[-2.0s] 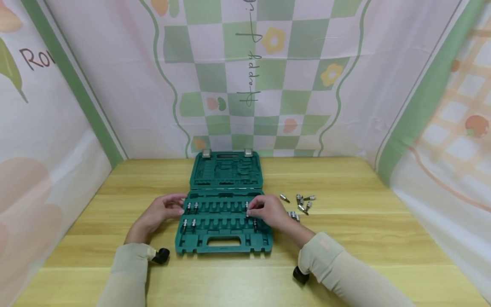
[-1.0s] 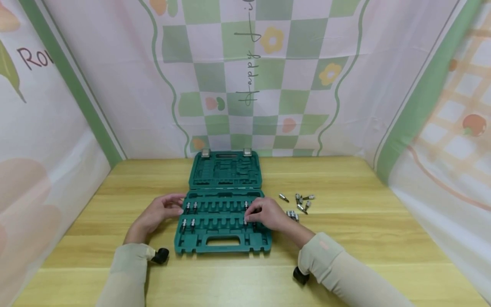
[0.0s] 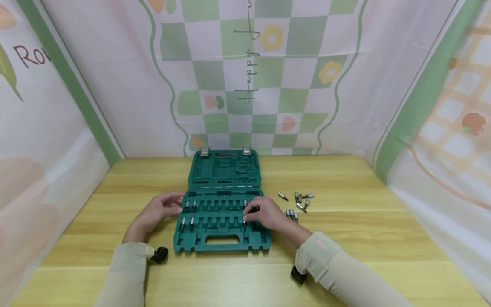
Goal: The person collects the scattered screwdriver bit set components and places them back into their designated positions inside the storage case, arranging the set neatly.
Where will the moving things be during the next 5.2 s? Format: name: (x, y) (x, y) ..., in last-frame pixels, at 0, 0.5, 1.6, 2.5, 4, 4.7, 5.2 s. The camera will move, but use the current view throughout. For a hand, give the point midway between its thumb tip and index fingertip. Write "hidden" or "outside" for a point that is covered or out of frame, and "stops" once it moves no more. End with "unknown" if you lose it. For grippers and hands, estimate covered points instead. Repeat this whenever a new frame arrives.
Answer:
short silver socket with black bit: (283, 196) (283, 196) hidden hidden (281, 195) (275, 191) (266, 190)
right hand: (253, 217) (254, 217) (260, 206) (275, 196) (289, 196) (283, 192) (274, 190)

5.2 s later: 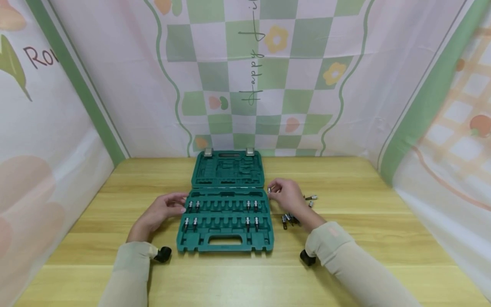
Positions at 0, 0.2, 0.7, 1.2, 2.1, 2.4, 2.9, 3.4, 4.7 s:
short silver socket with black bit: (269, 191) (266, 191) (259, 193) (253, 196) (243, 203) stops
right hand: (278, 191) (275, 192) (268, 194) (263, 196) (252, 201) (251, 203) (250, 202) (250, 202) (258, 193)

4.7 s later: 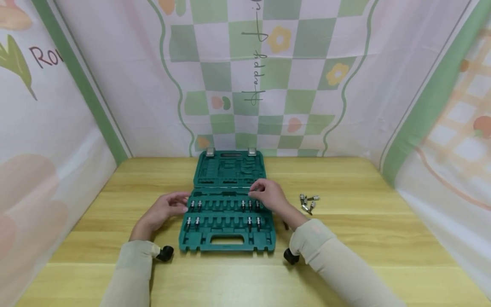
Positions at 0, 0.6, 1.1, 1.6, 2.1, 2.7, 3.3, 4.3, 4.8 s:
silver socket with thick black bit: (286, 225) (286, 225) (286, 225) (286, 225) (286, 220) (284, 217) (280, 210) (273, 202) (267, 202)
right hand: (260, 193) (272, 198) (282, 203) (290, 213) (294, 219) (293, 218) (289, 211) (281, 200) (275, 198)

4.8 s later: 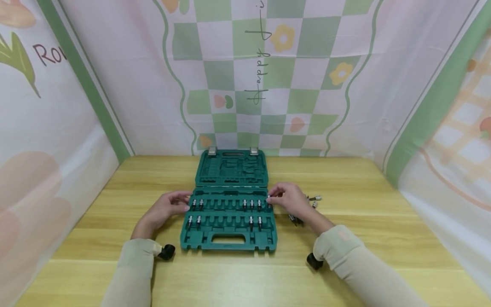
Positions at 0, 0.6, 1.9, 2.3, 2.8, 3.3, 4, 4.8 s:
silver socket with thick black bit: (269, 202) (257, 207) (242, 218) (241, 221) stops
right hand: (277, 198) (267, 203) (252, 213) (251, 217) stops

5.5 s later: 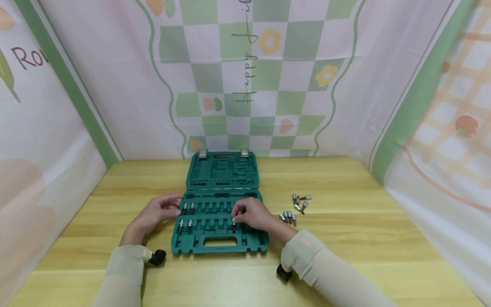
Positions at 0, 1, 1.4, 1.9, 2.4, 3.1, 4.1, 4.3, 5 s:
small silver bit socket: (282, 217) (282, 217) (282, 217) (282, 217) (282, 217) (278, 215) (276, 208) (275, 205) (263, 193)
right hand: (243, 219) (254, 205) (266, 202) (281, 203) (287, 211) (287, 215) (285, 205) (284, 201) (273, 191)

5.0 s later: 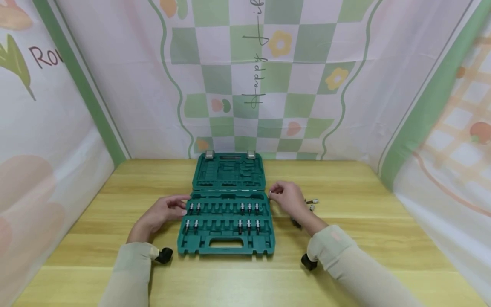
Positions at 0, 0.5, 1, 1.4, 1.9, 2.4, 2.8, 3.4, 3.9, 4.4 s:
small silver bit socket: (270, 195) (258, 196) (248, 204) (243, 204) (236, 207) stops
right hand: (279, 194) (268, 196) (258, 202) (252, 204) (246, 205) (244, 204) (245, 204) (245, 204) (246, 203) (250, 200)

